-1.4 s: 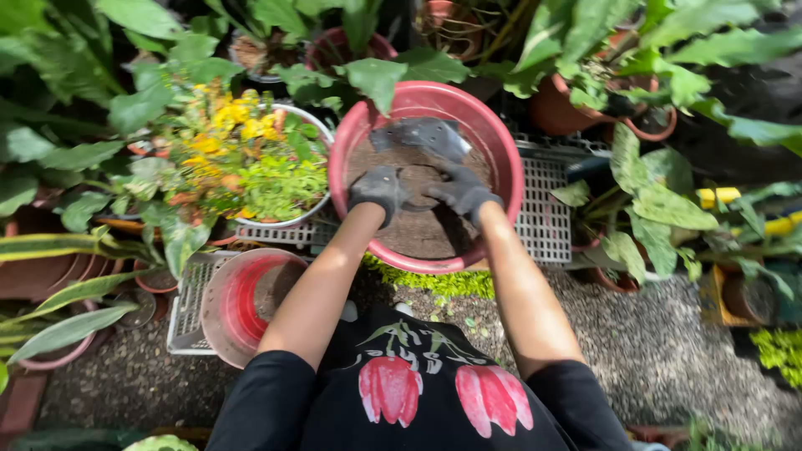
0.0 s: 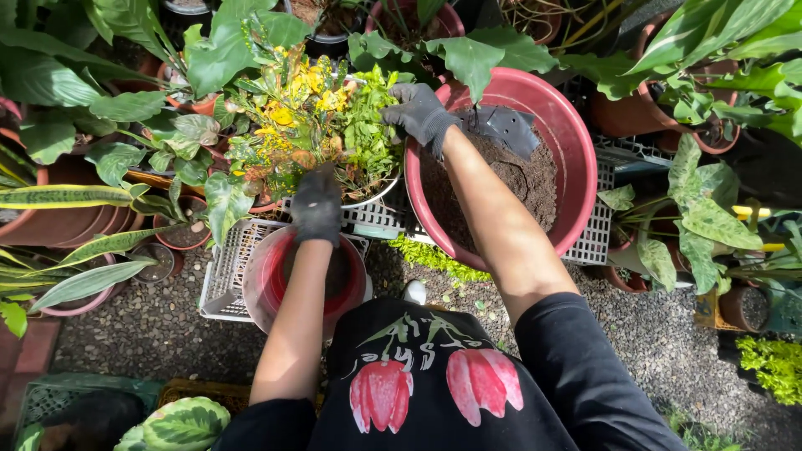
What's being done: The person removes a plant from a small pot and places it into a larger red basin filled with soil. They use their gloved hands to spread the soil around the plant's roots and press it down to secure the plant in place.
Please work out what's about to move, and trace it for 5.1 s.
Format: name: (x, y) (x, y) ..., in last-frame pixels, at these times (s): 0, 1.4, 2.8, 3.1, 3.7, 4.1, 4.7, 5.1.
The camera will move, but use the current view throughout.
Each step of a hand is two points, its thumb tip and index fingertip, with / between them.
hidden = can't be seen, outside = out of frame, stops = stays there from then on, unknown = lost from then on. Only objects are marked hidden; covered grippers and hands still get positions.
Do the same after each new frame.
yellow-green croton cutting: hidden hidden (340, 130) (340, 130) (327, 97) (377, 74) (501, 118) (518, 158)
bunch of light green leafy cuttings: (371, 125) (345, 124) hidden hidden hidden hidden hidden hidden
left hand: (331, 178)/(329, 168) (362, 142)/(355, 136) (406, 188)/(417, 185) (393, 205)/(382, 195) (405, 198)/(392, 198) (380, 204)/(370, 199) (406, 200)/(406, 192) (466, 234)/(461, 218)
right hand: (380, 113)/(377, 102) (377, 138)/(373, 131) (406, 174)/(395, 165) (363, 185)/(355, 176) (346, 142)/(351, 139) (377, 116)/(376, 118) (500, 158)/(487, 133) (539, 192)/(526, 161)

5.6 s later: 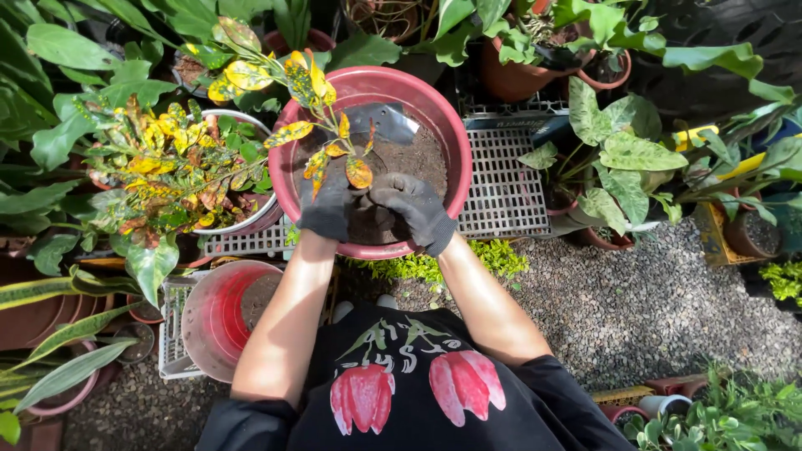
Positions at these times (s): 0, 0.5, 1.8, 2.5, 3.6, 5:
yellow-green croton cutting: (313, 110) (411, 86) (362, 94) (393, 100) (357, 84) (381, 115)
left hand: (353, 160)/(353, 148) (358, 172)/(354, 147) (369, 131)/(372, 119) (396, 127)/(391, 120) (371, 111)/(369, 99) (361, 147)/(368, 139)
right hand: (378, 194)/(373, 190) (396, 184)/(386, 182) (378, 186)/(377, 176) (396, 166)/(400, 156) (394, 164)/(383, 158) (392, 164)/(396, 146)

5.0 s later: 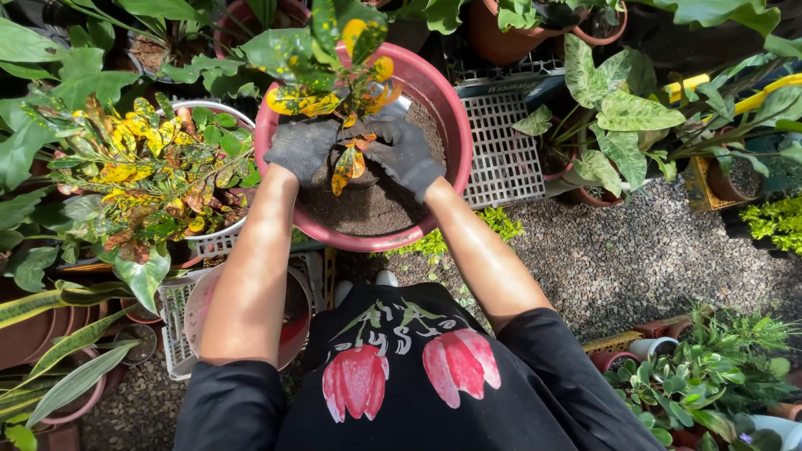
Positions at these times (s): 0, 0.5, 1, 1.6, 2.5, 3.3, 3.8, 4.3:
yellow-green croton cutting: (341, 94) (347, 113) (338, 93) (338, 93) (353, 195) (389, 228) (352, 86) (345, 81)
left hand: (326, 132)/(332, 121) (339, 137)/(341, 121) (341, 167)/(337, 121) (353, 148)/(358, 138) (346, 181)/(345, 167) (367, 186)/(370, 175) (355, 168)/(348, 152) (361, 148)/(354, 144)
right hand: (363, 149)/(364, 127) (372, 158)/(367, 142) (398, 197)/(388, 154) (400, 157)/(393, 147) (376, 196)/(386, 189) (369, 152)/(366, 141) (391, 153)/(387, 150) (397, 190)/(394, 188)

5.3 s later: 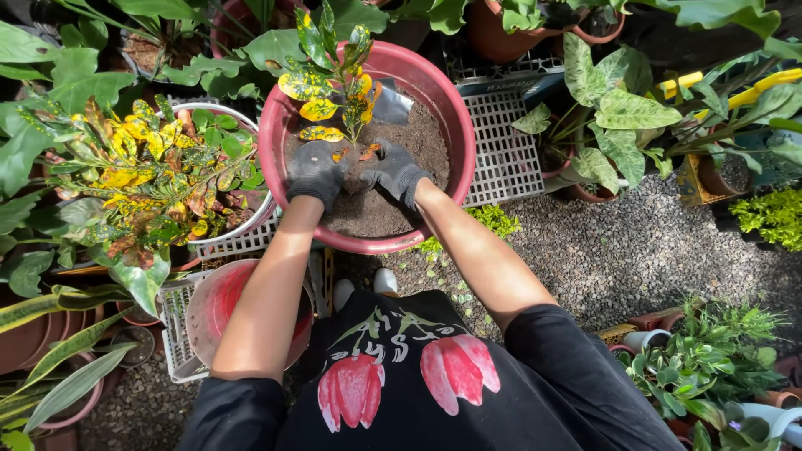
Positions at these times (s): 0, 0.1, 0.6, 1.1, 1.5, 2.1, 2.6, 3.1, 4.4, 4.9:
yellow-green croton cutting: (338, 90) (338, 90) (331, 119) (332, 106) (335, 114) (333, 136) (355, 118) (344, 111) (335, 114) (336, 118)
left hand: (349, 158)/(331, 154) (359, 151)/(337, 155) (316, 178)/(315, 175) (347, 179)/(337, 164) (331, 178)/(333, 166) (339, 177)/(345, 160) (340, 176)/(340, 157) (345, 152)/(341, 141) (347, 192)/(349, 169) (336, 186)/(343, 170)
right hand: (360, 174)/(360, 148) (364, 173)/(363, 158) (376, 183)/(373, 147) (369, 160)/(358, 153) (368, 164)/(359, 143) (364, 160)/(358, 155) (369, 152)/(362, 153) (359, 152)/(353, 149) (369, 180)/(356, 151) (357, 179)/(353, 148)

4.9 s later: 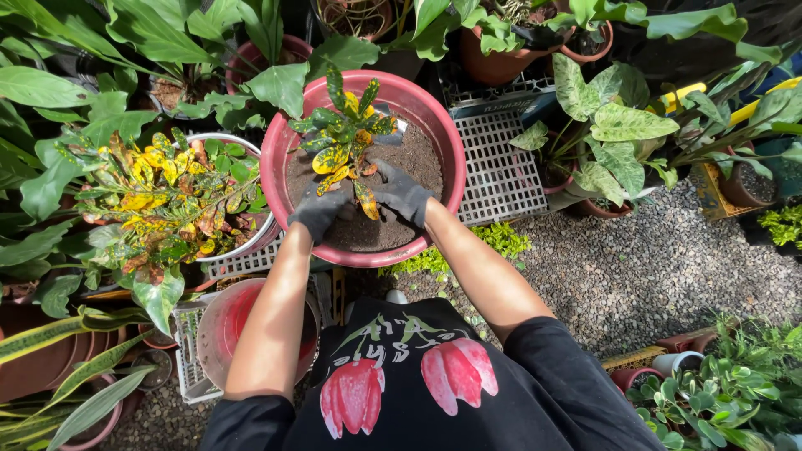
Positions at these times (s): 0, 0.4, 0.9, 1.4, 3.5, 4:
left hand: (347, 200)/(353, 185) (350, 211)/(352, 180) (346, 200)/(342, 185) (347, 175)/(344, 173) (353, 172)/(349, 168) (348, 213)/(350, 192)
right hand: (364, 193)/(360, 163) (366, 176)/(360, 174) (372, 160)/(362, 166) (368, 172)/(368, 164) (373, 175)/(371, 179) (368, 194)/(374, 158)

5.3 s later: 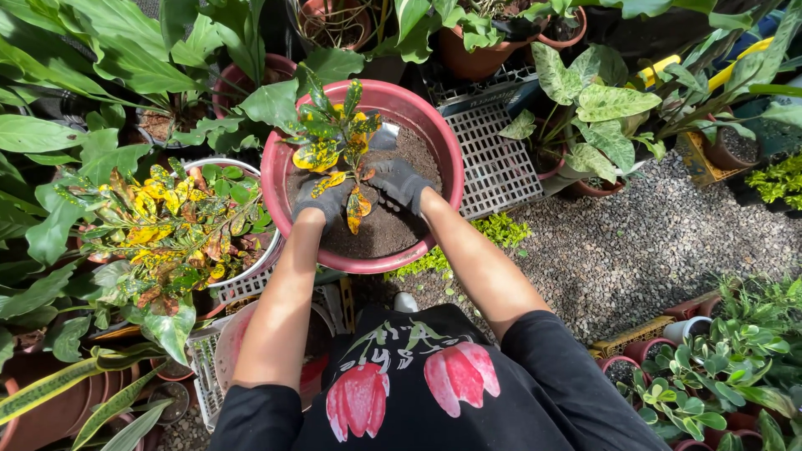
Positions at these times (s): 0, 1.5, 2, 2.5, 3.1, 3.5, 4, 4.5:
yellow-green croton cutting: (336, 138) (320, 144) stops
left hand: (352, 177)/(346, 173) (339, 179)/(330, 181) (331, 212)/(338, 201) (339, 176)/(329, 178) (327, 205)/(334, 197) (328, 196)/(330, 190) (333, 211)/(339, 200) (333, 218)/(333, 205)
right hand: (365, 174)/(362, 180) (361, 202)/(368, 187) (384, 231)/(380, 200) (354, 193)/(352, 163) (361, 178)/(356, 171) (361, 177)/(357, 170) (362, 182)/(360, 181) (361, 187)/(358, 180)

